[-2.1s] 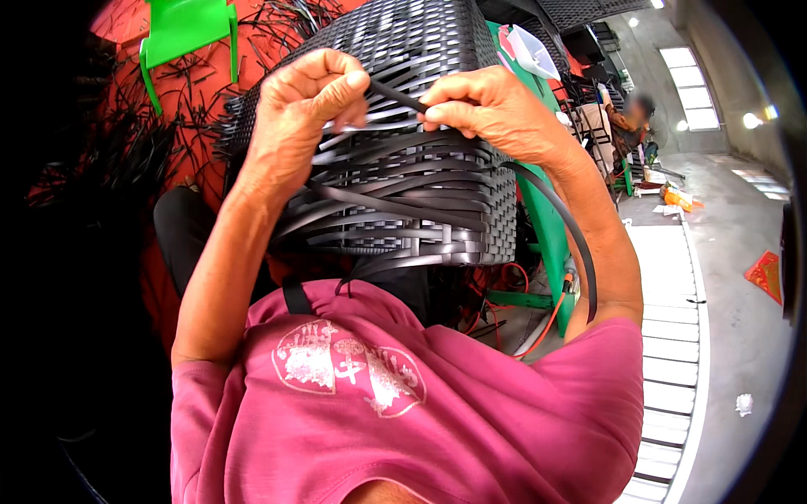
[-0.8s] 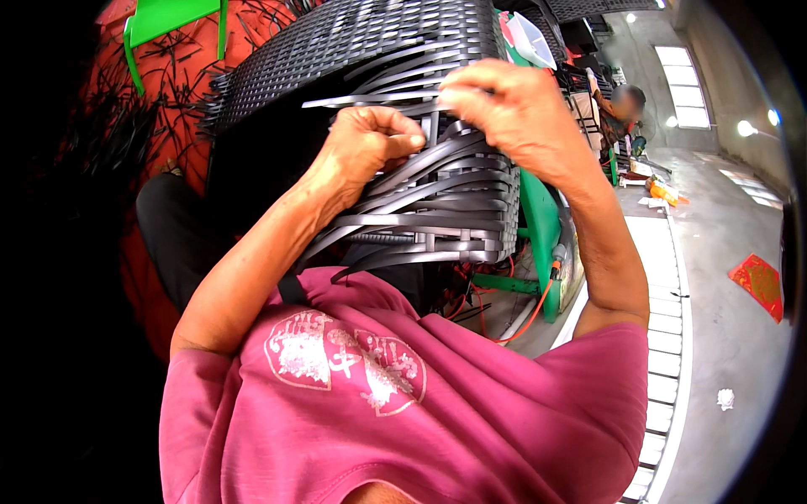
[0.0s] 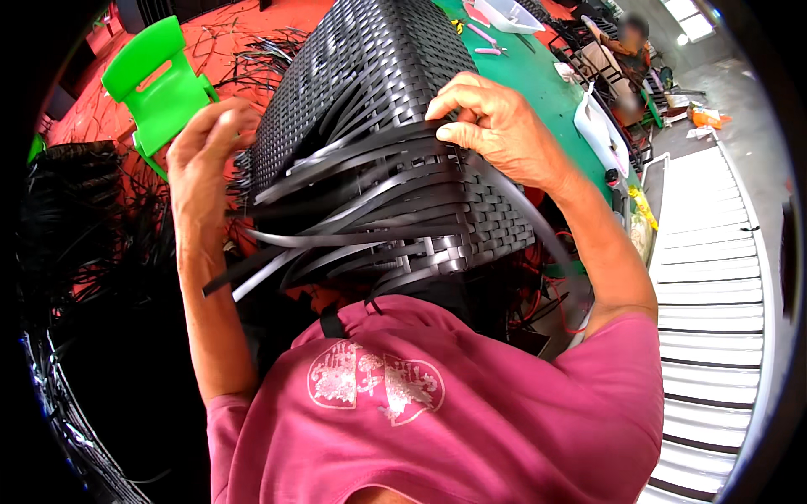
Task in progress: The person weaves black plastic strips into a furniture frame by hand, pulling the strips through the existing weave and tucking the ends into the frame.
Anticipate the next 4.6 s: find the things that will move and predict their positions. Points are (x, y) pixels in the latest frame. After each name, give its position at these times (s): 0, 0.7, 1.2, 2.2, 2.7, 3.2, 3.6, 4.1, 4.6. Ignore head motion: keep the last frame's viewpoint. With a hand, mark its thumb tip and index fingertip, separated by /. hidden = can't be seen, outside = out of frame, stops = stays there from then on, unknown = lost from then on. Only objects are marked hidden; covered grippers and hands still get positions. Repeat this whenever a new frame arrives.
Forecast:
black plastic weaving strip: (347, 141) (482, 32) (479, 122) (463, 138) (452, 141) (429, 133) (371, 105) (432, 132) (417, 139)
black woven furniture frame: (391, 139) (464, 151) (447, 143) (402, 141) (393, 142) (382, 148) stops
left hand: (237, 116)/(247, 111) (493, 10)/outside (435, 174)/(443, 131) (481, 253)/(475, 210) (480, 251)/(476, 209) (402, 123)/(394, 140) (337, 84)/(355, 85) (410, 169)/(418, 151) (408, 163)/(422, 149)
right hand: (443, 132)/(437, 117) (520, 41)/(483, 40) (515, 120)/(493, 110) (492, 137)/(484, 130) (476, 146)/(471, 144) (456, 133)/(468, 117) (397, 115)/(385, 109) (465, 111)/(478, 99) (423, 124)/(438, 112)

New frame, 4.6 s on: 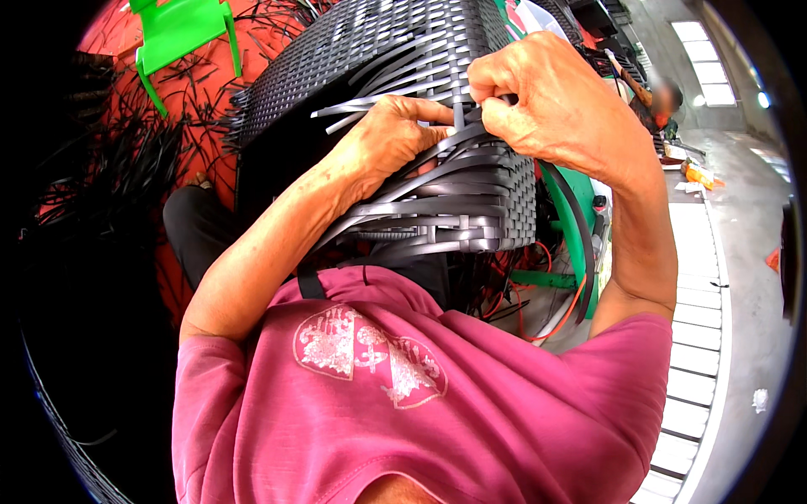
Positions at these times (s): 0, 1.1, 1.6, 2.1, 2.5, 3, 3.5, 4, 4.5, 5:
black plastic weaving strip: (472, 116) (444, 102) (448, 84) (553, 108) (540, 125) (521, 119) (504, 124) (491, 125) (477, 112) (321, 103)
black woven furniture frame: (403, 120) (403, 120) (403, 120) (403, 120) (414, 109) (406, 121) (408, 122) (386, 96) (395, 91) (392, 105)
left hand: (446, 136)/(461, 128) (404, 86)/(394, 81) (424, 63)/(399, 71) (468, 55)/(473, 3) (471, 171)/(479, 143) (475, 189)/(491, 140) (462, 162)/(470, 134) (441, 142)/(438, 139) (445, 117)/(444, 113) (265, 88)/(267, 96)
right hand: (500, 103)/(513, 99) (552, 88)/(544, 83) (537, 73)/(516, 48) (620, 78)/(604, 45) (556, 90)/(554, 76) (562, 115)/(557, 106) (531, 119)/(529, 110) (522, 130)/(519, 123) (507, 133)/(510, 115) (494, 140)/(499, 77)

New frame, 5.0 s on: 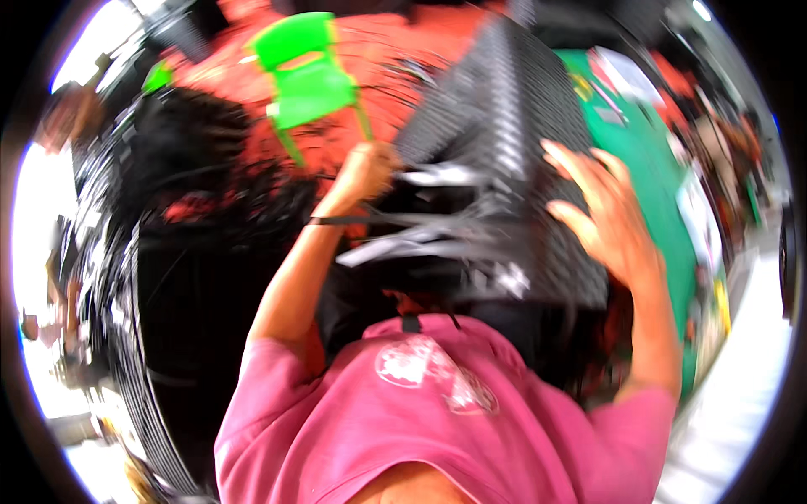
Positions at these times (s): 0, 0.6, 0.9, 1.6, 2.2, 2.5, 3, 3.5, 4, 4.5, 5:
black plastic weaving strip: (435, 173) (527, 183) (524, 189) (539, 150) (614, 134) (606, 183) (581, 192) (567, 208) (550, 196) (536, 138) (534, 184)
black woven furniture frame: (492, 176) (523, 185) (529, 189) (533, 198) (533, 198) (533, 198) (528, 192) (522, 195) (498, 184) stops
left hand: (388, 157)/(390, 164) (502, 184)/(498, 179) (492, 193)/(489, 185) (527, 159)/(503, 148) (587, 104)/(586, 103) (551, 192)/(544, 153) (549, 252)/(558, 219) (549, 255)/(558, 220) (529, 187)/(523, 190) (503, 185)/(508, 190) (511, 218)/(532, 203)
right hand: (563, 204)/(556, 147) (570, 186)/(565, 172) (582, 218)/(575, 207) (546, 169)/(532, 135) (640, 147)/(615, 131) (621, 193)/(611, 170) (603, 198)/(590, 192) (585, 208)/(576, 209) (564, 194)/(574, 192) (551, 159)/(544, 152) (558, 183)/(561, 171)

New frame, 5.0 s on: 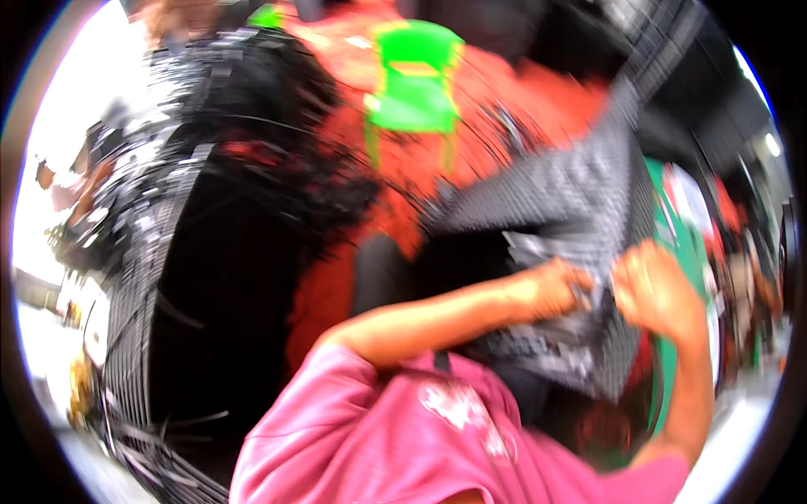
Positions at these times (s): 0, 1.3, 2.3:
black plastic weaving strip: (603, 283) (584, 269) (655, 260)
black woven furniture frame: (561, 246) (610, 293) (632, 327)
left hand: (574, 304)/(592, 298) (551, 215)/(553, 197) (684, 251)/(690, 253)
right hand: (623, 289)/(629, 281) (625, 322)/(628, 305) (667, 256)/(637, 252)

